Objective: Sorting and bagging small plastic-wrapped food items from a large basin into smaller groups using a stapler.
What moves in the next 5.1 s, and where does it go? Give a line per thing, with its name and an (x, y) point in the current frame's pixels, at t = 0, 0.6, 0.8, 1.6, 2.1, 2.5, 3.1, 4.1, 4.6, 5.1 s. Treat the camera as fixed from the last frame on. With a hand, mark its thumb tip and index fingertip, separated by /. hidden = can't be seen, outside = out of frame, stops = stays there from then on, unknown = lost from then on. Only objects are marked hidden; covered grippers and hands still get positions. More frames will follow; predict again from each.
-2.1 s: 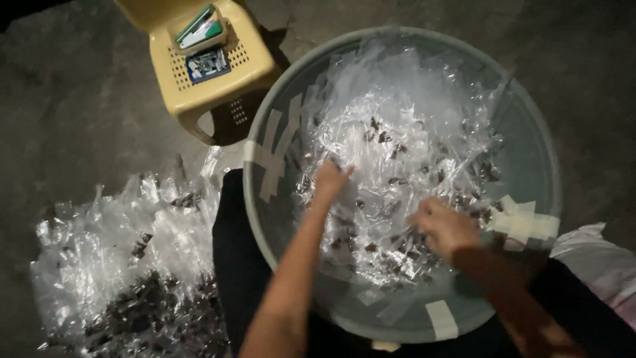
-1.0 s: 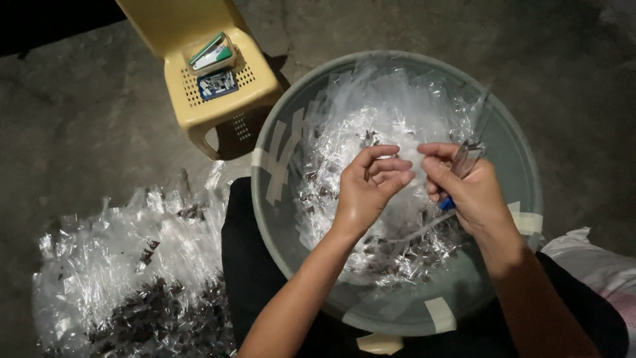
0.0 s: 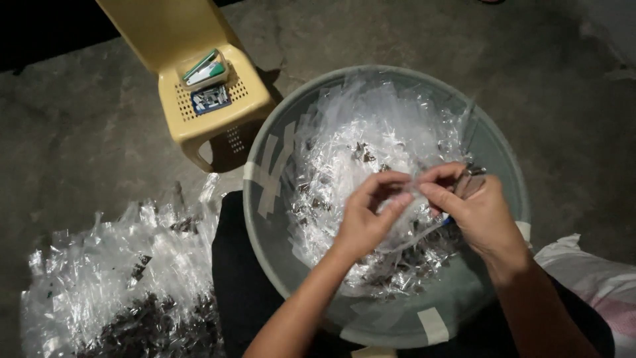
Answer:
metal stapler with blue tips: (465, 189) (512, 187) (512, 186) (463, 185) (469, 183) (612, 188) (492, 184) (431, 191) (400, 196) (472, 198)
bunch of clear plastic food packets: (409, 214) (449, 193) (452, 194) (408, 207) (414, 209) (517, 198) (439, 211) (391, 233) (377, 253) (74, 241)
left hand: (411, 203)/(407, 181) (354, 178)/(353, 183) (359, 159)/(357, 159) (395, 191)/(394, 176) (401, 190)/(406, 178) (430, 220)/(431, 212) (404, 175)/(414, 171) (381, 215)/(392, 238) (378, 259)/(377, 268) (95, 286)/(104, 275)
right hand: (425, 192)/(424, 183) (479, 182)/(480, 175) (479, 181)/(477, 177) (429, 177)/(425, 167) (429, 190)/(427, 184) (552, 173)/(563, 167) (454, 201)/(452, 165) (410, 171)/(415, 165) (389, 162)/(388, 198) (457, 179)/(457, 187)

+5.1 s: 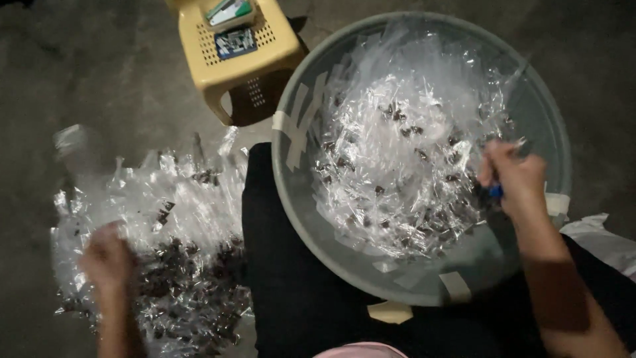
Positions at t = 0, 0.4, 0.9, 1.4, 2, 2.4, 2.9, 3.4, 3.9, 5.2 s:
metal stapler with blue tips: (507, 167) (461, 171) (339, 94) (220, 108) (227, 107) (211, 104) (219, 102) (359, 208) (365, 263) (371, 262)
bunch of clear plastic food packets: (87, 189) (111, 237) hidden hidden hidden hidden hidden hidden hidden hidden
strip of staples: hidden hidden hidden hidden hidden (223, 40) (275, 54) (395, 171) (403, 225) hidden
left hand: (112, 235)/(120, 225) (144, 248)/(103, 247) (282, 99)/(288, 98) (204, 89)/(205, 88) (213, 94)/(220, 87) (189, 88)/(221, 94) (203, 82)/(231, 96) (365, 194)/(376, 182) (395, 238)/(403, 231) (397, 237)/(399, 248)
right hand: (492, 146)/(491, 154) (452, 148)/(443, 160) (320, 83)/(330, 63) (242, 51)/(239, 48) (234, 48)/(237, 46) (237, 41)/(240, 44) (280, 61)/(282, 51) (414, 182)/(407, 172) (428, 238)/(412, 232) (433, 229)/(436, 226)

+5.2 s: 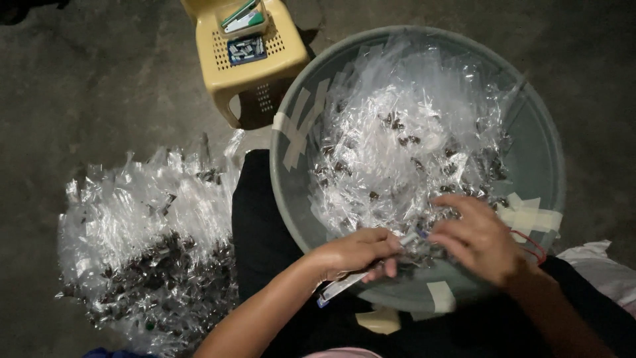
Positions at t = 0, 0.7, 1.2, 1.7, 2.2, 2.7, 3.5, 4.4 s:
metal stapler with blue tips: (370, 268) (524, 188) (536, 194) (493, 166) (495, 165) (483, 166) (490, 169) (496, 159)
bunch of clear plastic food packets: hidden hidden (401, 167) (430, 179) (427, 185) (424, 186) (427, 185) (430, 182)
left hand: (397, 245)/(399, 257) (363, 147)/(357, 151) (414, 137)/(409, 137) (439, 172)/(433, 152) (425, 167)/(430, 156) (420, 157)/(424, 147) (419, 156)/(419, 147) (414, 169)/(418, 170)
right hand: (434, 239)/(438, 237) (579, 165)/(527, 169) (514, 178)/(505, 165) (447, 159)/(456, 150) (456, 152)/(463, 146) (441, 163)/(448, 156) (452, 157)/(457, 152) (454, 160)/(455, 138)

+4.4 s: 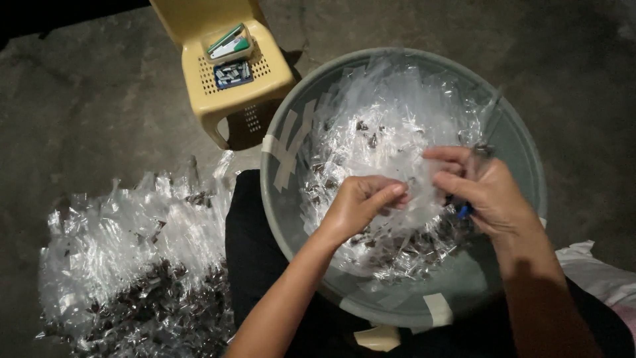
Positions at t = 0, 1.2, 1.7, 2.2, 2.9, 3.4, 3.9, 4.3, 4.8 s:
metal stapler with blue tips: (475, 174) (462, 190) (484, 182) (437, 184) (465, 164) (419, 161) (461, 160) (444, 155) (442, 162)
bunch of clear plastic food packets: (415, 199) (401, 209) (425, 199) (414, 216) (104, 259) hidden hidden hidden hidden
bunch of clear plastic food packets: hidden hidden hidden hidden hidden hidden hidden (404, 173) (393, 191)
left hand: (399, 187)/(403, 188) (406, 233)/(360, 177) (413, 198)/(418, 225) (412, 214)/(404, 228) (123, 273)/(111, 284) (321, 164)/(319, 157) (372, 141)/(375, 141) (402, 154)/(392, 146) (385, 157)/(386, 159)
right hand: (436, 177)/(436, 155) (423, 219)/(423, 206) (450, 158)/(455, 147) (452, 142)/(429, 180) (448, 164)/(449, 165) (415, 169)/(420, 163) (449, 165)/(457, 161) (425, 128)/(415, 137) (409, 160)/(410, 143)

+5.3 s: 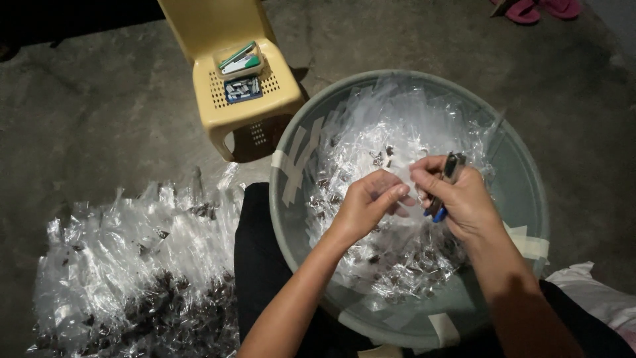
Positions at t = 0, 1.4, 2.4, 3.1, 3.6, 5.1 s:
metal stapler with blue tips: (447, 183) (546, 195) (486, 188) (449, 187) (479, 177) (476, 176)
bunch of clear plastic food packets: (407, 207) (472, 178) (433, 206) (411, 226) (375, 223) hidden
left hand: (406, 189)/(404, 188) (375, 175)/(363, 171) (422, 199)/(434, 171) (409, 213)/(402, 223) (333, 258)/(337, 263) (382, 148)/(384, 145)
right hand: (419, 174)/(419, 166) (502, 194)/(510, 185) (448, 192)/(447, 185) (457, 153)/(417, 166) (479, 146)/(472, 173) (454, 180)/(459, 175)

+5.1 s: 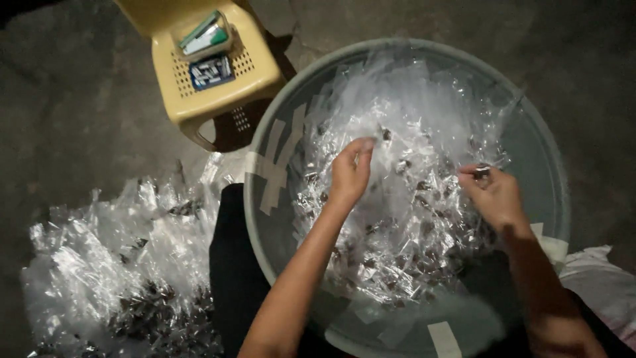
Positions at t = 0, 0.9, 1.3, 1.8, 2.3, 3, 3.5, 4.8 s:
metal stapler with blue tips: (481, 176) (456, 210) (485, 182) (439, 202) (447, 206) (515, 192) (493, 216) (454, 224)
bunch of clear plastic food packets: hidden (396, 226) (407, 222) (391, 238) (386, 236) (411, 199) (410, 244) (390, 252)
left hand: (370, 148)/(373, 143) (389, 207)/(380, 161) (386, 223)/(386, 183) (377, 218)/(367, 173) (366, 199)/(379, 209) (345, 209)/(352, 196) (344, 188)/(360, 184) (383, 235)/(353, 179)
right hand: (456, 180)/(461, 174) (420, 210)/(408, 176) (450, 170)/(446, 165) (398, 210)/(399, 191) (404, 227)/(395, 185) (471, 182)/(475, 176) (438, 231)/(440, 215) (408, 231)/(405, 200)

